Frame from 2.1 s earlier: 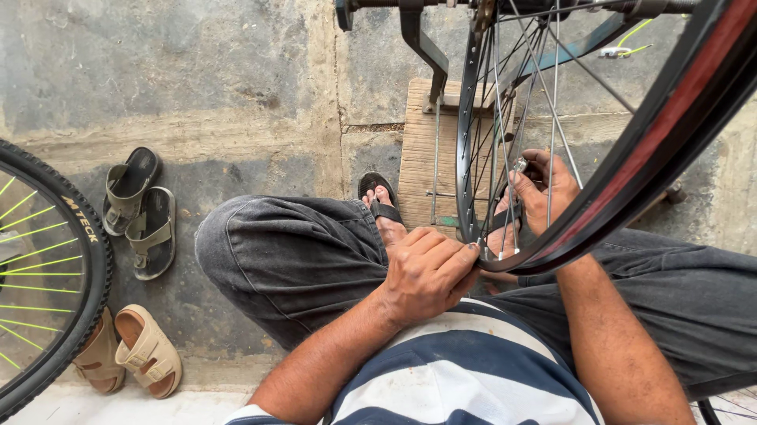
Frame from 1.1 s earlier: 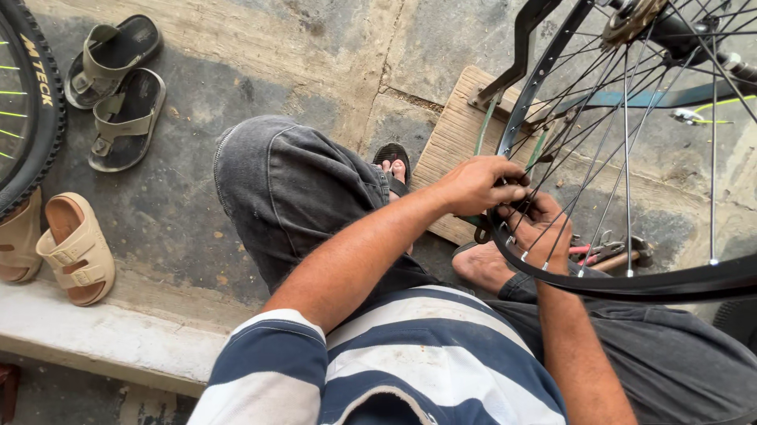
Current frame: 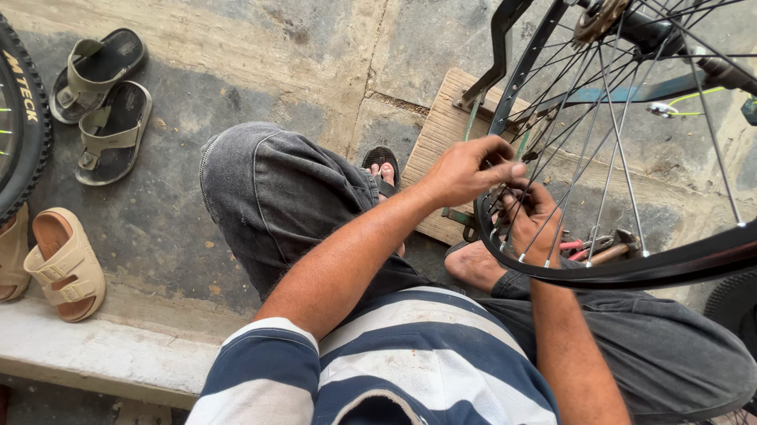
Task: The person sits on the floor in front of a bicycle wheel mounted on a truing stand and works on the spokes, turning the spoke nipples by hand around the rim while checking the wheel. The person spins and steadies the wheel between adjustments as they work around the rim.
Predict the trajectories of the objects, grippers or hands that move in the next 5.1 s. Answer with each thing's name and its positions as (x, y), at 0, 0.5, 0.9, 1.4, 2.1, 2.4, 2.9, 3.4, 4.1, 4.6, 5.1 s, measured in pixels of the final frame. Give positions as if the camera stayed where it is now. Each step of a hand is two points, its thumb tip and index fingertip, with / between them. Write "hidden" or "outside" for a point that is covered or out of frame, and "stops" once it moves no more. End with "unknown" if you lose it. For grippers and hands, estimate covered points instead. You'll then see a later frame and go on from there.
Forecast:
black spoked bicycle wheel with red rim tape: (627, 100) (627, 98) (631, 95) (656, 60) (617, 44) (683, 41) (690, 34) (627, 116) (632, 118) (629, 119) (619, 103)
small round metal spoke wrench: (506, 197) (515, 194) (507, 197) (490, 199) hidden hidden hidden (538, 189) (537, 188) (534, 188) (498, 197)
left hand: (520, 172)/(508, 158) (518, 182)/(510, 131) (516, 183)/(511, 131) (500, 180)/(500, 134) (500, 174)/(497, 130) (569, 174)/(567, 167) (491, 262)/(506, 250) (475, 257)/(483, 236) (484, 270)/(490, 247) (487, 270)/(497, 247) (531, 171)/(514, 130)
right hand: (506, 197)/(506, 188) (507, 195)/(510, 184) (498, 202)/(502, 188) (480, 197)/(486, 184) (472, 190)/(486, 173) (508, 178)/(523, 162) (532, 187)/(541, 188) (537, 188)/(554, 172) (535, 191)/(551, 174) (527, 193)/(549, 173) (503, 205)/(512, 175)

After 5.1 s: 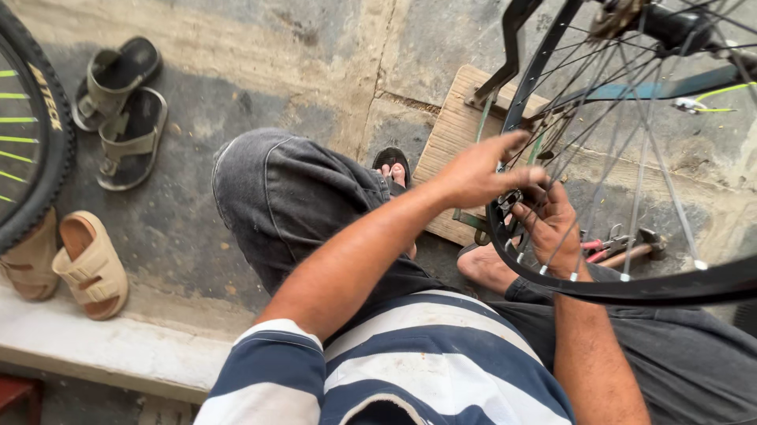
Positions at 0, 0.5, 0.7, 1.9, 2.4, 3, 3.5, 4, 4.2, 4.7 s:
small round metal spoke wrench: (511, 198) (511, 207) (512, 207) (510, 200) (514, 204) (514, 203) (545, 198) (518, 208) (511, 204) (501, 194)
left hand: (545, 173)/(527, 130) (539, 185)/(529, 140) (539, 185)/(528, 139) (537, 183)/(527, 134) (539, 184)/(528, 136) (537, 185)/(527, 138) (534, 169)/(525, 138) (523, 196)/(527, 180) (511, 221)/(524, 201) (509, 204)/(502, 172)
right hand: (516, 206)/(526, 176) (514, 209)/(519, 190) (515, 211)/(515, 194) (505, 204)/(514, 197) (517, 205)/(518, 190) (500, 200)/(511, 192) (545, 205)/(546, 190) (517, 213)/(522, 201) (526, 226)/(532, 205) (509, 195)/(507, 181)

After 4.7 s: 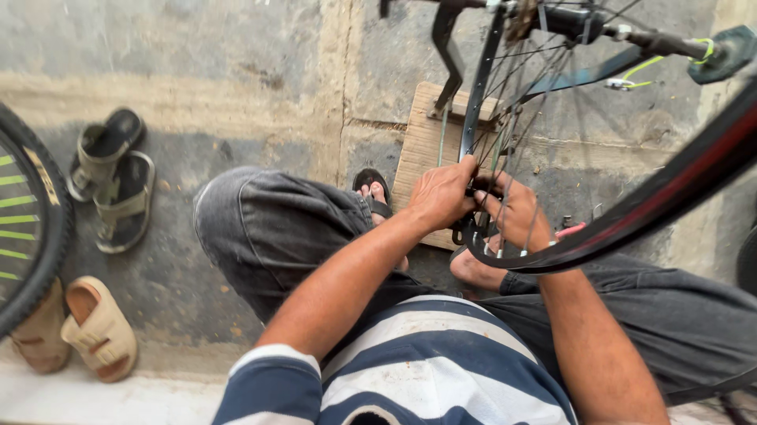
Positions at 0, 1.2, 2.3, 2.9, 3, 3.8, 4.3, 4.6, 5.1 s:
black spoked bicycle wheel with red rim tape: (585, 89) (577, 102) (581, 103) (578, 100) (578, 100) (583, 100) (570, 87) (581, 84) (585, 90)
small round metal spoke wrench: (475, 194) (504, 178) (504, 179) (503, 178) (502, 178) (500, 179) (488, 186) (485, 184) (483, 204)
left hand: (483, 202)/(471, 173) (459, 255)/(464, 233) (465, 257)/(467, 237) (464, 257)/(465, 237) (464, 258)/(466, 237) (468, 265)/(473, 243) (477, 152)/(473, 143) (483, 168)/(490, 156) (479, 212)/(487, 191)
right hand: (482, 193)/(479, 181) (516, 176)/(515, 166) (513, 177)/(514, 168) (513, 176)/(514, 167) (513, 178)/(514, 169) (509, 179)/(512, 170) (492, 187)/(494, 173) (485, 185)/(487, 173) (494, 212)/(497, 193)

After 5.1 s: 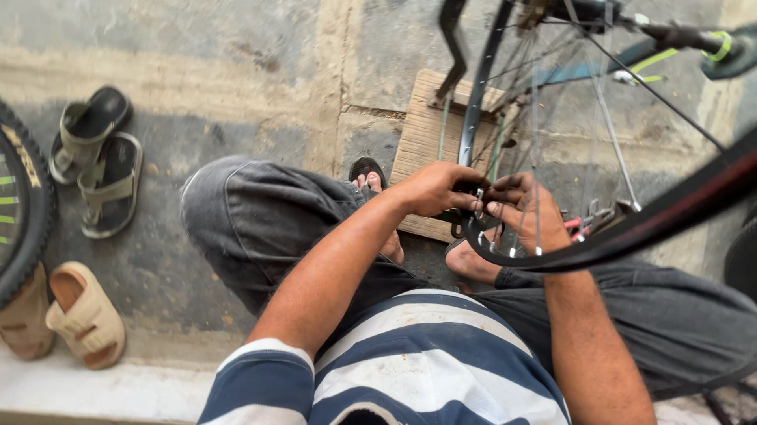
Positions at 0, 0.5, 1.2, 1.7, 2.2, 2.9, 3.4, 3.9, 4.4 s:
black spoked bicycle wheel with red rim tape: (591, 83) (579, 97) (583, 99) (587, 99) (583, 95) (596, 94) (592, 92) (590, 104) (588, 100)
small round metal spoke wrench: (481, 197) (471, 189) (469, 189) (477, 193) (470, 187) (491, 181) stops
left hand: (478, 205)/(486, 184) (477, 196)/(465, 170) (481, 172)/(485, 159) (476, 205)/(475, 184) (477, 195)/(469, 164) (500, 146)/(485, 121) (487, 265)/(486, 242) (465, 252)/(467, 232) (462, 250)/(467, 230)
right hand: (493, 205)/(496, 186) (476, 191)/(472, 178) (464, 199)/(473, 184) (490, 198)/(487, 186) (480, 193)/(476, 176) (489, 181)/(490, 164) (496, 182)/(498, 165) stops

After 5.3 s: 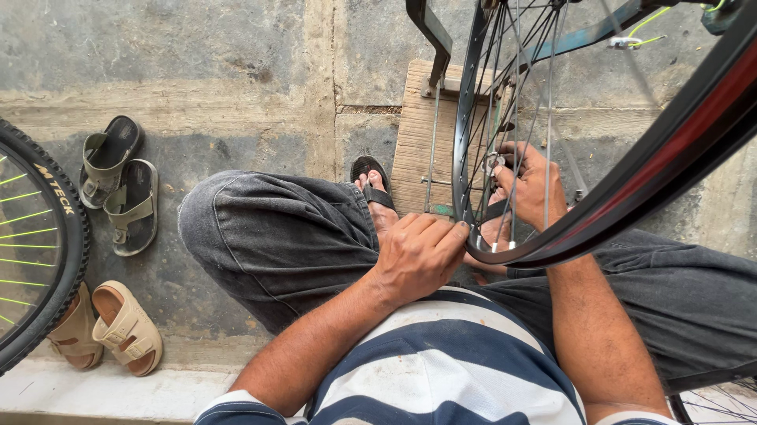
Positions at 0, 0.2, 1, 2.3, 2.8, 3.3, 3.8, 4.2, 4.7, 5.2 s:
black spoked bicycle wheel with red rim tape: (580, 71) (582, 68) (578, 50) (585, 45) (583, 47) (574, 48) (584, 45) (591, 39) (606, 8) (607, 22)
small round metal spoke wrench: (494, 163) (493, 164) (488, 177) (484, 176) (488, 182) (491, 202) (482, 182) (509, 166) (518, 165) (504, 177)
left hand: (462, 246)/(463, 229) (469, 255)/(466, 228) (486, 152)/(487, 138) (497, 151)/(485, 112) (501, 156)/(487, 115) (507, 172)/(506, 131) (498, 157)/(487, 113) (500, 158)/(490, 126) (503, 158)/(490, 117) (505, 158)/(495, 120)
right hand: (497, 166)/(499, 153) (495, 169)/(497, 152) (487, 178)/(486, 160) (484, 175)/(479, 176) (487, 174)/(483, 163) (510, 205)/(492, 185) (475, 176)/(482, 166) (507, 174)/(515, 153) (523, 170)/(529, 148) (508, 184)/(510, 160)

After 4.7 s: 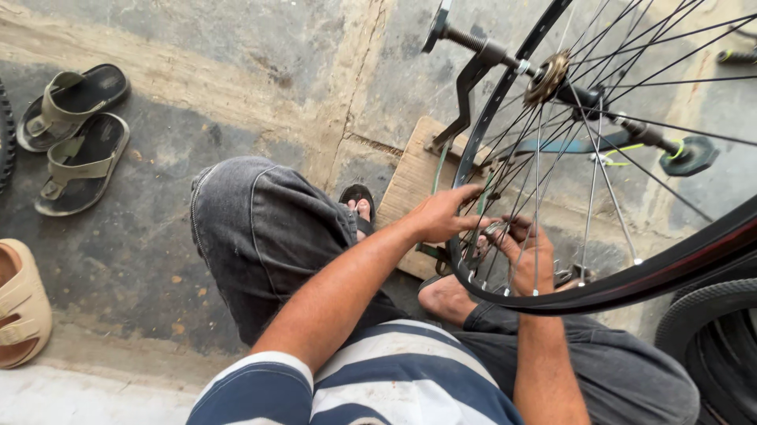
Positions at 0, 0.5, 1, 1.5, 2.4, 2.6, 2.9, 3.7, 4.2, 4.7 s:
black spoked bicycle wheel with red rim tape: (591, 130) (590, 140) (584, 144) (589, 138) (587, 143) (588, 144) (592, 141) (593, 133) (586, 143) (586, 143)
small round metal spoke wrench: (496, 230) (481, 237) (468, 240) (469, 235) (466, 240) (469, 237) stops
left hand: (487, 220)/(481, 184) (489, 221)/(484, 187) (486, 223)/(486, 200) (483, 215)/(484, 198) (486, 216)/(484, 203) (487, 214)/(485, 202) (484, 216)/(482, 204) (484, 216)/(481, 202) (484, 215)/(481, 204) (495, 212)/(487, 185)
right hand: (499, 236)/(507, 218) (484, 244)/(488, 224) (463, 243)/(478, 231) (466, 237)/(462, 227) (467, 242)/(467, 218) (474, 241)/(472, 226) (480, 235)/(476, 221) (475, 238)/(471, 223) (462, 241)/(470, 232) (474, 235)/(471, 225)

